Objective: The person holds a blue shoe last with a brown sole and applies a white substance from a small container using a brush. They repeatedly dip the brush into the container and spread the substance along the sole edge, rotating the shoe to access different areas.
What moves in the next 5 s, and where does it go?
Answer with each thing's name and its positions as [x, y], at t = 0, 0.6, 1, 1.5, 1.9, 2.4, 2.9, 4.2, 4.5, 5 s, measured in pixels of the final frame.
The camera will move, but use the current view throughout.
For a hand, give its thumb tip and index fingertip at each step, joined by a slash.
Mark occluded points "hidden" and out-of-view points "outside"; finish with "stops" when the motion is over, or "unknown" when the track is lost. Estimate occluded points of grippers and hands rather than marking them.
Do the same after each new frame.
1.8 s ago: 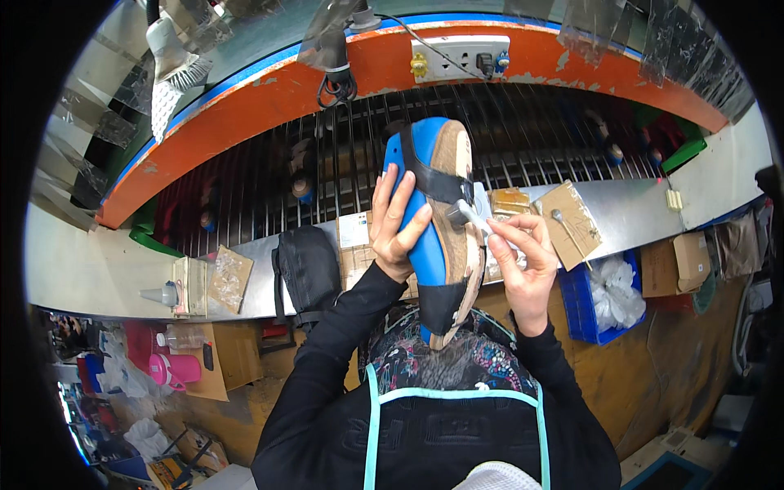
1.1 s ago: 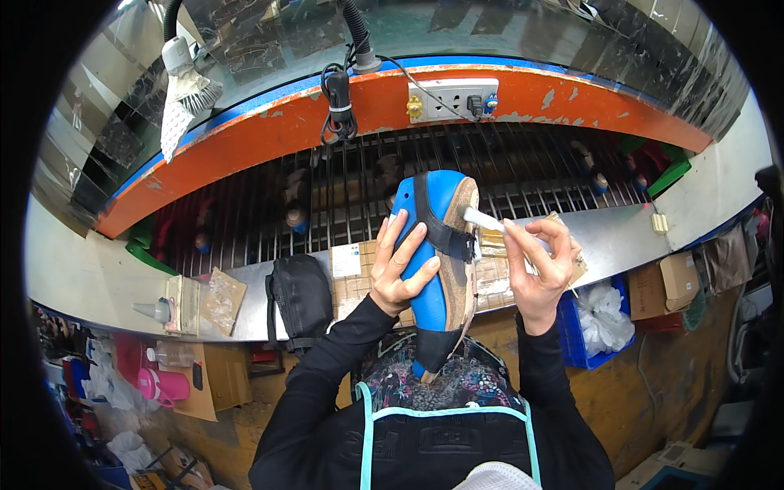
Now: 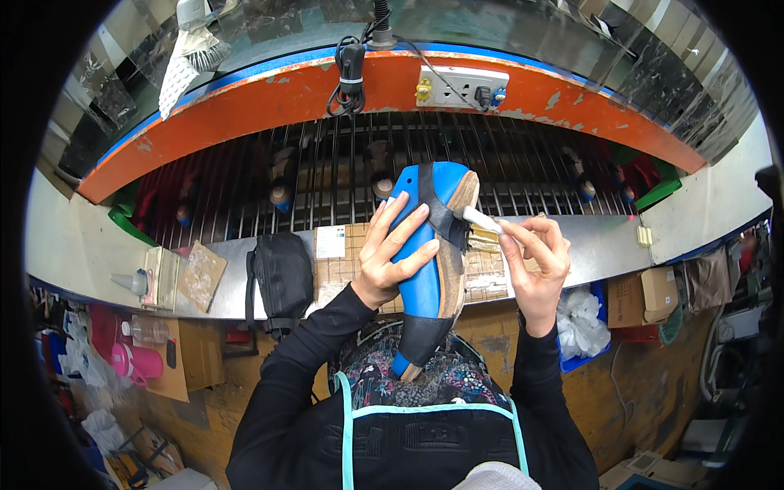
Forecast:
blue shoe last with black-strapped sandal: [434, 263] [435, 266] [435, 267] [412, 256] [406, 257] [405, 250] [405, 248] [393, 247] [382, 244] [362, 244]
small white glue brush: [485, 222] [480, 238] [475, 254] [464, 254] [448, 256] [446, 238] [444, 238] [439, 277] [432, 283] [414, 265]
right hand: [500, 241]/[504, 225] [499, 251]/[501, 236] [497, 258]/[498, 241] [476, 272]/[477, 258] [464, 275]/[465, 258] [463, 265]/[467, 244] [462, 260]/[467, 240] [455, 291]/[458, 274] [450, 295]/[452, 278] [436, 276]/[434, 257]

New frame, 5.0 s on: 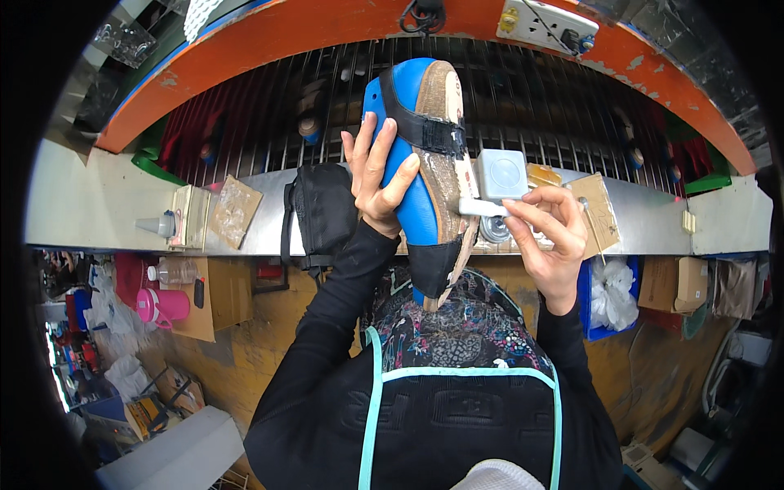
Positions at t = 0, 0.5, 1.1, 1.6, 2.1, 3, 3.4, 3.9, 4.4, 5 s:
blue shoe last with black-strapped sandal: [429, 179] [423, 175] [433, 159] [429, 156] [426, 151] [415, 153] [417, 149] [444, 158] [461, 162] [467, 186]
small white glue brush: [484, 208] [480, 231] [486, 207] [486, 199] [485, 215] [474, 202] [472, 191] [482, 173] [482, 149] [487, 157]
left hand: [429, 170]/[422, 159] [425, 161]/[416, 148] [435, 149]/[422, 125] [436, 148]/[421, 119] [423, 141]/[414, 110] [392, 144]/[391, 114] [404, 150]/[396, 112] [429, 155]/[423, 125] [453, 211]/[447, 155] [467, 251]/[476, 213]
right hand: [506, 224]/[508, 202] [502, 229]/[503, 210] [501, 223]/[501, 207] [503, 215]/[505, 195] [500, 226]/[502, 207] [488, 222]/[487, 205] [488, 208]/[489, 188] [492, 188]/[491, 169] [493, 163]/[492, 143] [497, 170]/[497, 152]

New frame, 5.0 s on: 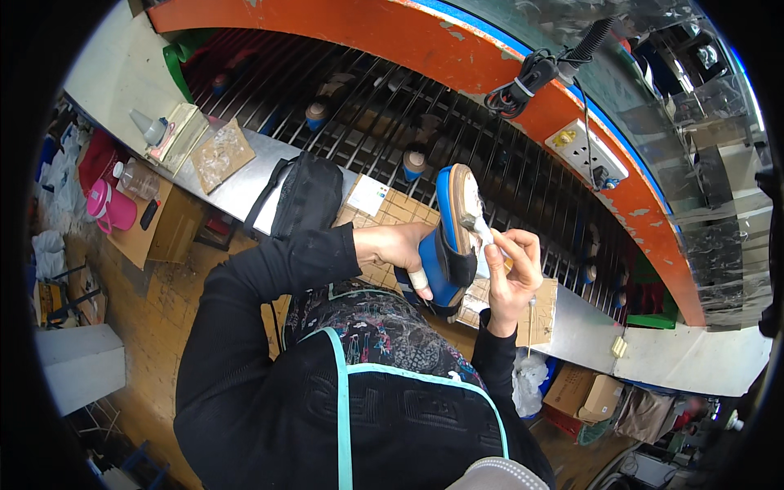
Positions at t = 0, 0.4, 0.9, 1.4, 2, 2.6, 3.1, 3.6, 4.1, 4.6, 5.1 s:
blue shoe last with black-strapped sandal: [450, 243] [441, 256] [437, 270] [403, 240] [368, 218] [411, 238] [443, 248] [438, 240] stops
small white glue brush: [483, 230] [479, 242] [480, 224] [470, 300] [453, 295] [480, 262] [475, 248] [489, 215] [480, 235] [469, 253] [472, 236]
left hand: [425, 298]/[445, 269] [414, 308]/[439, 276] [402, 321]/[434, 305] [381, 285]/[416, 236] [377, 190]/[428, 196] [403, 184]/[429, 201] [437, 234]/[444, 231] [435, 234]/[438, 222] [440, 217]/[447, 227] [438, 191]/[465, 203] [441, 197]/[456, 215]
right hand: [485, 244]/[493, 231] [479, 252]/[487, 238] [486, 232]/[487, 218] [474, 310]/[477, 307] [457, 304]/[458, 304] [484, 286]/[491, 280] [483, 271]/[492, 258] [493, 241]/[505, 228] [491, 254]/[502, 242] [478, 272]/[482, 261] [478, 261]/[488, 248]

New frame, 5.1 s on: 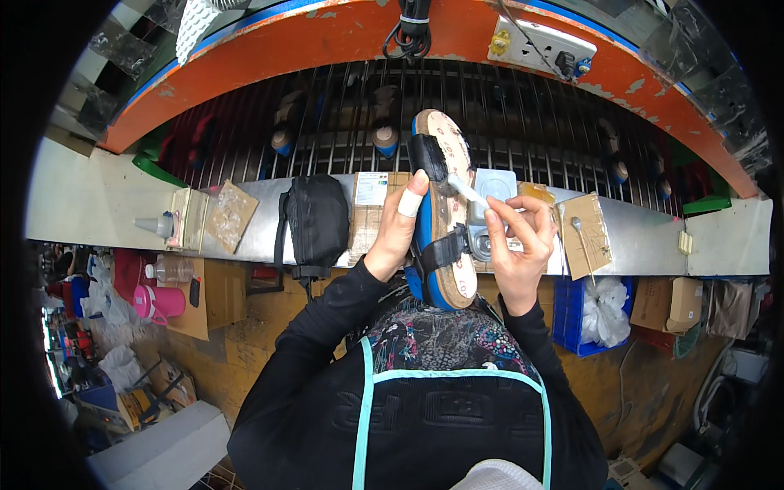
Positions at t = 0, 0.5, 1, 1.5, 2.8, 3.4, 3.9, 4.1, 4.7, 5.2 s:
blue shoe last with black-strapped sandal: [441, 211] [436, 202] [435, 190] [432, 187] [402, 204] [397, 204] [409, 199] [419, 199] [442, 233] [440, 269]
small white glue brush: [469, 195] [467, 199] [467, 214] [467, 233] [462, 252] [450, 245] [461, 241] [471, 247] [480, 258] [475, 261]
left hand: [416, 171]/[448, 179] [415, 162]/[442, 174] [413, 145]/[436, 154] [412, 134]/[441, 149] [388, 170]/[399, 163] [381, 174]/[384, 161] [391, 164]/[404, 158] [400, 156]/[420, 160] [437, 173]/[463, 183] [452, 242]/[488, 259]
right hand: [487, 218]/[490, 201] [485, 215]/[488, 199] [489, 225]/[489, 210] [487, 244]/[486, 228] [480, 262]/[479, 250] [468, 257]/[468, 242] [479, 251]/[478, 237] [487, 256]/[487, 243] [493, 261]/[494, 247] [490, 262]/[486, 247]

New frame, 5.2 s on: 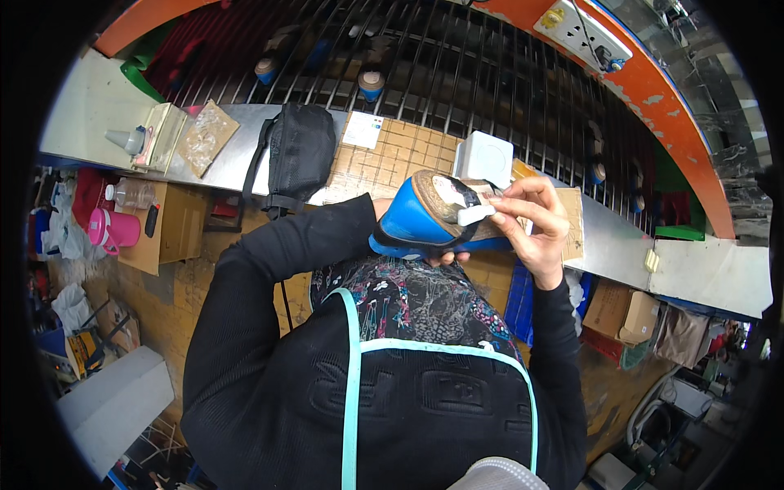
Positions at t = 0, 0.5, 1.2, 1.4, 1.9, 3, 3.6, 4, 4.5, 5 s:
blue shoe last with black-strapped sandal: [435, 217] [453, 251] [452, 258] [451, 259] [452, 260] [453, 236] [439, 149] [411, 148] [388, 172] [412, 169]
small white glue brush: [478, 213] [470, 217] [477, 220] [474, 226] [477, 227] [532, 190] [464, 194] [485, 231] [474, 227] [502, 144]
left hand: [455, 189]/[484, 218] [465, 206]/[491, 272] [414, 209]/[442, 218] [420, 203]/[451, 218] [438, 209]/[481, 235] [466, 196]/[491, 245] [415, 93]/[449, 112] [387, 105]/[421, 128] [377, 133]/[403, 154] [410, 118]/[430, 137]
right hand: [492, 217]/[493, 201] [487, 218]/[486, 203] [500, 216]/[495, 202] [495, 222]/[491, 208] [508, 228]/[503, 217] [548, 204]/[548, 193] [480, 210]/[484, 196] [487, 237]/[488, 233] [478, 236]/[478, 234] [507, 159]/[515, 153]

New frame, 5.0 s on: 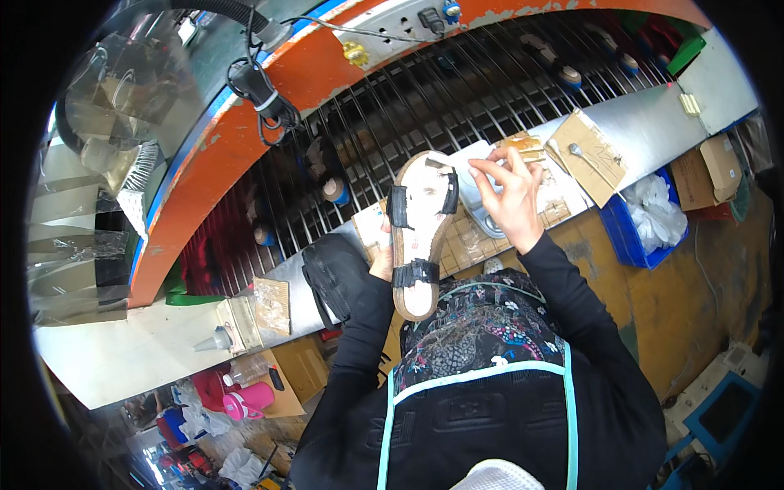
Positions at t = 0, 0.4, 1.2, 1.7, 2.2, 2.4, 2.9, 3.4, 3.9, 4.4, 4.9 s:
blue shoe last with black-strapped sandal: [420, 235] [400, 235] [391, 181] [457, 103] [449, 124] stops
small white glue brush: [458, 165] [431, 169] [462, 152] hidden hidden hidden hidden hidden [588, 174] [541, 245] [522, 216]
blue shoe last with black-strapped sandal: [568, 76] [568, 76] [568, 76] [568, 76] [568, 76] [567, 77] [562, 81] [558, 85] [493, 235] [368, 262] [354, 254]
left hand: [380, 208]/[416, 195] [352, 219]/[396, 201] [340, 201]/[368, 186] [409, 228]/[425, 237] [403, 232]/[418, 244] [406, 233]/[419, 247] [412, 227]/[426, 241] [416, 222]/[432, 232] [468, 234]/[506, 225] [322, 331]/[315, 227] [312, 328]/[321, 244]
right hand: [474, 174]/[475, 161] [443, 182]/[440, 172] [426, 170]/[443, 161] [444, 113]/[471, 95] [503, 84]/[521, 76] [562, 80]/[570, 80] [554, 90]/[565, 74] [567, 68]/[589, 66] [554, 224]/[573, 187] [550, 252]/[551, 253] [532, 219]/[533, 214]

